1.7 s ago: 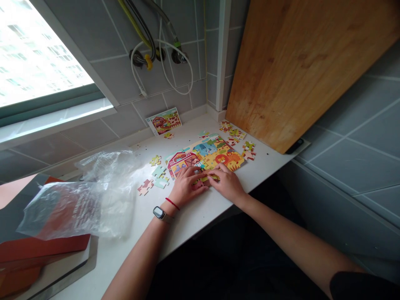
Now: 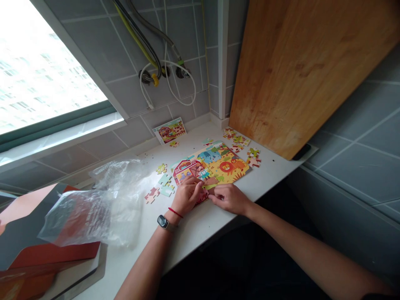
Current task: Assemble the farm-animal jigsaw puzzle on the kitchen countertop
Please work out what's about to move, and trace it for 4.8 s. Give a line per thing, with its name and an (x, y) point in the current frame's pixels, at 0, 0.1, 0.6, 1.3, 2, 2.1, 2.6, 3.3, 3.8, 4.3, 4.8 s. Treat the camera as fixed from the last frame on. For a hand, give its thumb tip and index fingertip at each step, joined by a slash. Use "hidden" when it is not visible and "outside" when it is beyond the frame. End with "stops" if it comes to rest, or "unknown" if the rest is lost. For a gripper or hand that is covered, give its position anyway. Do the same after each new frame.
pale blue and green puzzle piece: (209, 142) (209, 142) (209, 142) (209, 142) (209, 142) (209, 142) (207, 140) (193, 154) stops
left hand: (201, 183)/(205, 192) (202, 183)/(206, 193) (203, 184)/(206, 193) (202, 184)/(205, 193) (198, 183)/(201, 192) (198, 182)/(201, 192) (196, 182)/(199, 190) (196, 180)/(199, 190) (196, 181)/(197, 192) (186, 175)/(188, 173) (175, 173)/(175, 171)
right hand: (210, 196)/(222, 202) (210, 196)/(221, 202) (210, 195)/(219, 202) (210, 196)/(219, 203) (227, 154)/(225, 151) (229, 144)/(225, 141) (209, 146)/(204, 139) (191, 155)/(193, 152) (193, 157)/(191, 154) (222, 179)/(217, 177) (235, 195)/(226, 187)

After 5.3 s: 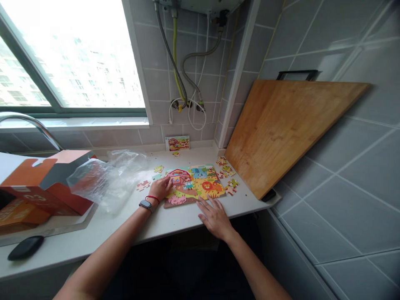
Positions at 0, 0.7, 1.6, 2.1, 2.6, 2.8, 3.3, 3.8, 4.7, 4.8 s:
left hand: (171, 180)/(171, 182) (172, 185)/(173, 186) (163, 212)/(167, 210) (146, 195)/(149, 191) (164, 207)/(166, 202) (165, 206)/(167, 201) stops

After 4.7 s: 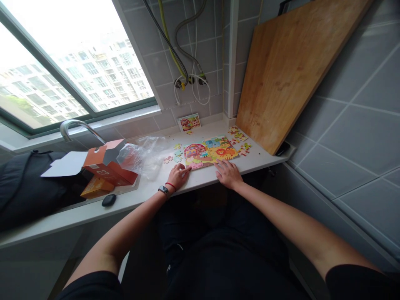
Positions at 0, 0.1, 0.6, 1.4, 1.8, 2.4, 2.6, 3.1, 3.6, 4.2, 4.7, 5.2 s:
pink and dark red puzzle piece: (168, 159) (168, 159) (168, 159) (168, 159) (169, 159) (169, 156) (180, 156) (206, 154) (205, 156) (204, 155) (202, 154) (197, 144)
red and white patterned puzzle piece: (244, 152) (244, 152) (244, 152) (244, 152) (244, 152) (244, 152) (244, 152) (244, 152) (246, 153) (240, 149) (206, 147) (205, 148)
left hand: (188, 171)/(191, 168) (188, 171)/(191, 168) (188, 172)/(191, 167) (167, 162)/(169, 152) (168, 162)/(168, 154) (169, 156)/(169, 156) (178, 155)/(180, 155) (205, 149)/(207, 151) (202, 151)/(205, 153) (198, 151)/(203, 150) (198, 146)/(202, 147) (198, 145)/(198, 145)
right hand: (217, 172)/(214, 163) (217, 172)/(214, 163) (217, 172)/(214, 163) (218, 172)/(214, 163) (218, 172)/(214, 164) (218, 172)/(214, 164) (218, 173)/(214, 164) (219, 173)/(214, 166) (245, 155)/(250, 150) (237, 146)/(243, 146) (205, 144)/(206, 144) (202, 149)/(202, 144)

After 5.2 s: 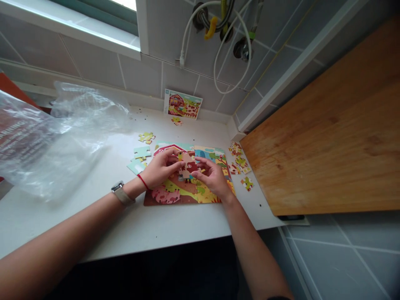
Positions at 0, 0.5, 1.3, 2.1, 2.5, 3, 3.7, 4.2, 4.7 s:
pink and dark red puzzle piece: (186, 158) (187, 158) (185, 153) (214, 171) stops
red and white patterned puzzle piece: (193, 167) (193, 161) (191, 157) (220, 169) stops
left hand: (187, 164)/(185, 158) (186, 157)/(184, 160) (184, 153)/(180, 159) (171, 155)/(170, 154) (175, 158)/(173, 161) (176, 158)/(173, 163) (177, 156)/(178, 157) (178, 157)/(178, 159) (177, 156)/(177, 162)
right hand: (191, 172)/(192, 159) (192, 170)/(196, 165) (194, 168)/(194, 163) (224, 165)/(225, 160) (238, 172)/(234, 168) (249, 151)/(244, 150) (240, 174)/(247, 171) (231, 153)/(234, 149) (238, 165)/(236, 155)

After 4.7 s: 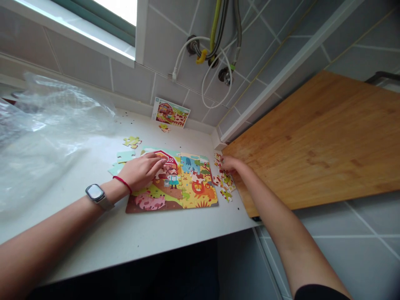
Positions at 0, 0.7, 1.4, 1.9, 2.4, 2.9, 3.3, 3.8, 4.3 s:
pink and dark red puzzle piece: (197, 177) (197, 177) (197, 177) (197, 177) (191, 175) stops
red, pink and yellow puzzle piece: (219, 162) (217, 160) (218, 162) (203, 167) (196, 172) (196, 178) (195, 181) hidden hidden
right hand: (219, 172)/(218, 163) (218, 164)/(216, 163) (217, 167)/(216, 162) (201, 162)/(202, 160) (191, 175)/(191, 171) (189, 181)/(187, 175) (188, 182)/(184, 177) (194, 181)/(184, 177) (198, 181)/(185, 177)

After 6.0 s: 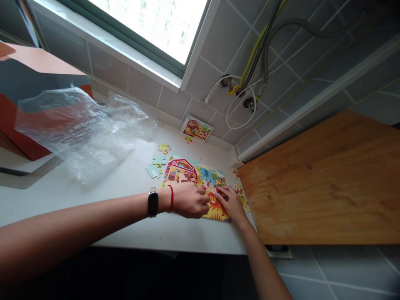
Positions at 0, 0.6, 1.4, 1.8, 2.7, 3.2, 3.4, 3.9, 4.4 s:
right hand: (216, 194)/(215, 188) (220, 195)/(216, 191) (214, 193)/(208, 188) (219, 192)/(215, 187) (227, 191)/(228, 187) (254, 198)/(253, 195) (247, 210)/(251, 202) (237, 217)/(242, 214) (240, 209)/(245, 200)

